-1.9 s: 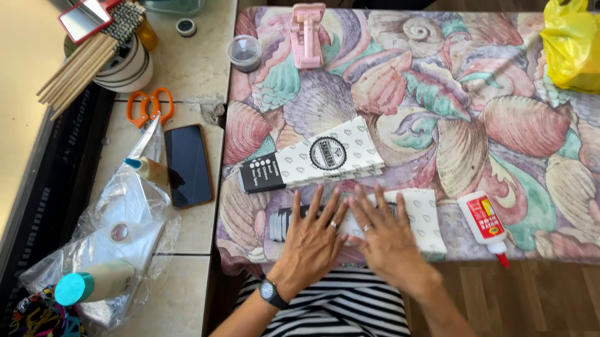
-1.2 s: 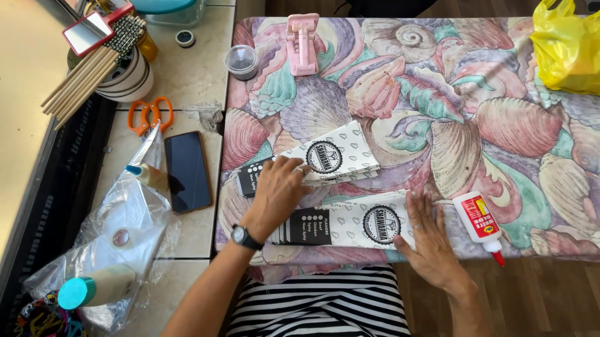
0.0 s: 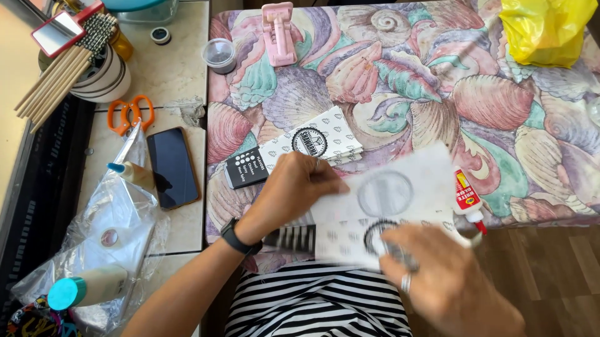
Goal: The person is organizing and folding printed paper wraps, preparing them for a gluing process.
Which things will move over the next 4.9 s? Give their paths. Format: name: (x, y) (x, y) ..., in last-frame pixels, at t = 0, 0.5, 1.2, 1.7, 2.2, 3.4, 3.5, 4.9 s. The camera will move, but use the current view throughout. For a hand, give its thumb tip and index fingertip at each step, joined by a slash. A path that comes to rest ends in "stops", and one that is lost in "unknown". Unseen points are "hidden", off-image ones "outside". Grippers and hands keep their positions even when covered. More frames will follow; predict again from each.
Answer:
bunch of folded printed wraps: (354, 229) (365, 313) (346, 259) (350, 261) (363, 308) (348, 249) (349, 285) (347, 265)
left hand: (346, 188)/(337, 194) (338, 200)/(332, 203) (349, 259)/(343, 254) (340, 213)/(339, 217) (340, 214)/(314, 222) (344, 231)/(341, 233) (331, 189)/(326, 192) (351, 252)/(341, 251)
right hand: (382, 258)/(387, 253) (403, 320)/(409, 329) (372, 258)/(372, 247) (377, 282)/(380, 281) (392, 301)/(389, 309) (380, 263)/(378, 270) (372, 325)/(381, 321) (367, 254)/(374, 246)

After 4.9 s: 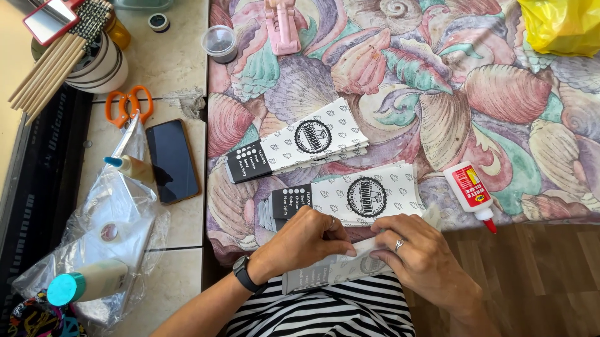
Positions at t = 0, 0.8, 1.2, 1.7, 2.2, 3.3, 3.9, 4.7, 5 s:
bunch of folded printed wraps: (351, 263) (359, 279) (354, 251) (354, 239) (379, 317) (344, 201) (348, 212) hidden hidden
bunch of folded printed wraps: (296, 142) (296, 142) (296, 142) (296, 142) (296, 142) (298, 140) (364, 175) (356, 271) (354, 297)
left hand: (354, 250)/(345, 248) (337, 225)/(326, 213) (347, 246)/(339, 244) (343, 219)/(336, 224) (333, 209)/(324, 207) (280, 151)/(264, 167) (338, 207)/(326, 209) (321, 179)/(317, 185) (336, 224)/(325, 213)
right hand: (371, 252)/(379, 244) (386, 272)/(391, 273) (369, 250)/(375, 234) (375, 260)/(389, 260) (406, 317)/(401, 307) (354, 227)/(357, 208) (400, 206)/(392, 202) unknown

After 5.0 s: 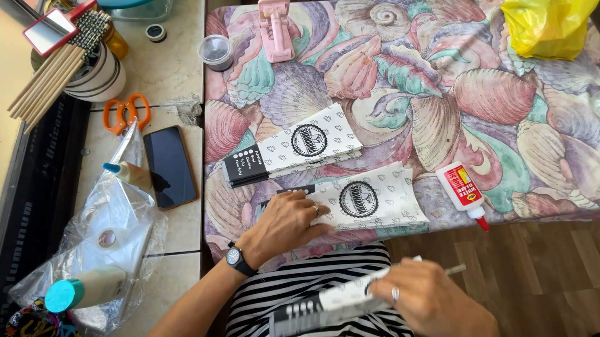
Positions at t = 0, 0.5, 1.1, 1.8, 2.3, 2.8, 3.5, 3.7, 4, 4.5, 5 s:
bunch of folded printed wraps: (352, 298) (351, 259) (339, 278) (356, 256) (351, 252) (340, 285) (352, 263) (351, 258) (353, 255) (333, 314) (343, 278)
left hand: (332, 227)/(321, 216) (342, 251)/(339, 251) (318, 175)/(309, 179) (343, 253)/(330, 241) (344, 254)/(336, 251) (317, 179)/(312, 183) (348, 271)/(335, 261) (341, 254)/(337, 257) (349, 267)/(337, 260) (325, 185)/(322, 192) (350, 263)/(327, 249)
right hand: (383, 287)/(382, 299) (366, 259)/(363, 243) (367, 304)/(367, 299) (368, 258)/(373, 258) (368, 252)/(367, 247) (362, 320)/(366, 312) (366, 265)/(370, 264) (362, 263)/(362, 243) (365, 255)/(369, 251) (356, 334)/(361, 332) (368, 269)/(373, 279)

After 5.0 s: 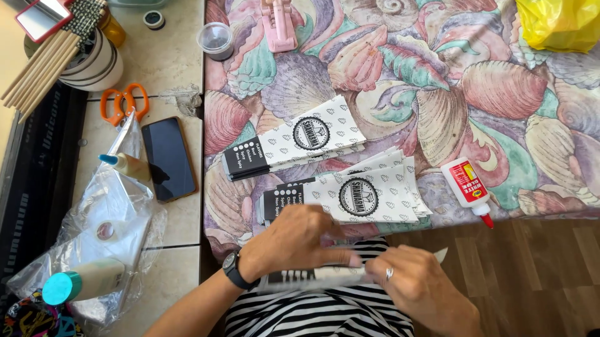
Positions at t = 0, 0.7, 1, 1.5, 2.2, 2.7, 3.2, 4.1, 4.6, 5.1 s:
bunch of folded printed wraps: (345, 275) (347, 245) (337, 315) (364, 225) (343, 201) (344, 207) (344, 207) (344, 207) hidden hidden
bunch of folded printed wraps: (293, 139) (293, 139) (293, 139) (293, 139) (293, 139) (293, 139) (293, 139) (376, 170) (348, 254) (347, 294)
left hand: (352, 260)/(328, 246) (342, 217)/(335, 224) (328, 174)/(319, 176) (312, 182)/(303, 192) (303, 229)/(319, 181) (342, 219)/(337, 178) (315, 177)/(315, 154) (351, 184)/(345, 182) (331, 165)/(324, 173) (346, 214)/(319, 215)
right hand: (370, 267)/(376, 277) (368, 266)/(381, 271) outside (423, 227)/(399, 224) (390, 222)/(355, 170) (337, 216)/(340, 172) (382, 207)/(394, 168) (404, 200)/(411, 181) (375, 287)/(375, 283) (377, 291)/(381, 294)

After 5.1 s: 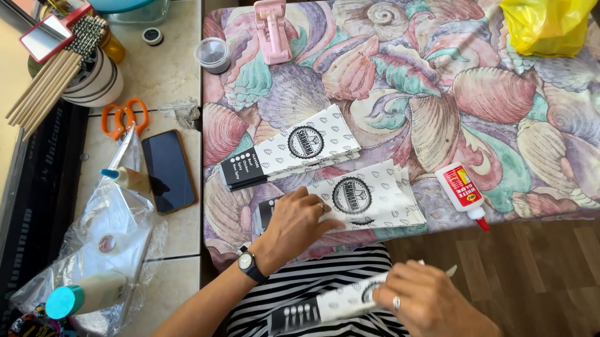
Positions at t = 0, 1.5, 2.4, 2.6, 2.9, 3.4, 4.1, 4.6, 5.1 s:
bunch of folded printed wraps: (345, 301) (346, 293) (350, 260) (352, 258) (348, 263) (345, 282) (352, 271) (351, 256) hidden
left hand: (342, 221)/(316, 223) (317, 171)/(311, 174) (342, 262)/(328, 261) (347, 268)/(334, 261) (346, 252)/(317, 257) (311, 256)/(319, 269) (343, 271)/(335, 269) (351, 237)/(342, 234) (326, 165)/(321, 169)
right hand: (375, 297)/(379, 300) outside/(356, 325) (365, 257)/(369, 250) (364, 257)/(366, 245) (372, 262)/(376, 266) (459, 233)/(443, 222) (362, 279)/(369, 261) (372, 271)/(378, 264) unknown

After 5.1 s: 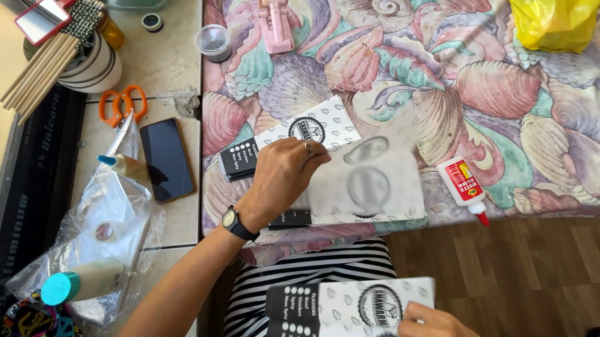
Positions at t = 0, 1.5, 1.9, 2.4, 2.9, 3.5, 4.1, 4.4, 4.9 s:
stack of printed paper wraps: (345, 202) (345, 202) (345, 202) (345, 202) (332, 200) (337, 199) stops
bunch of folded printed wraps: hidden (345, 267) (367, 312) (381, 246) (334, 208) (337, 200) stops
left hand: (329, 157)/(324, 161) (327, 164)/(319, 167) (318, 182)/(321, 183) (325, 207)/(320, 205) (315, 227)/(305, 179) (299, 225)/(321, 178) (330, 208)/(328, 170) (331, 213)/(327, 175) (295, 167)/(293, 152)

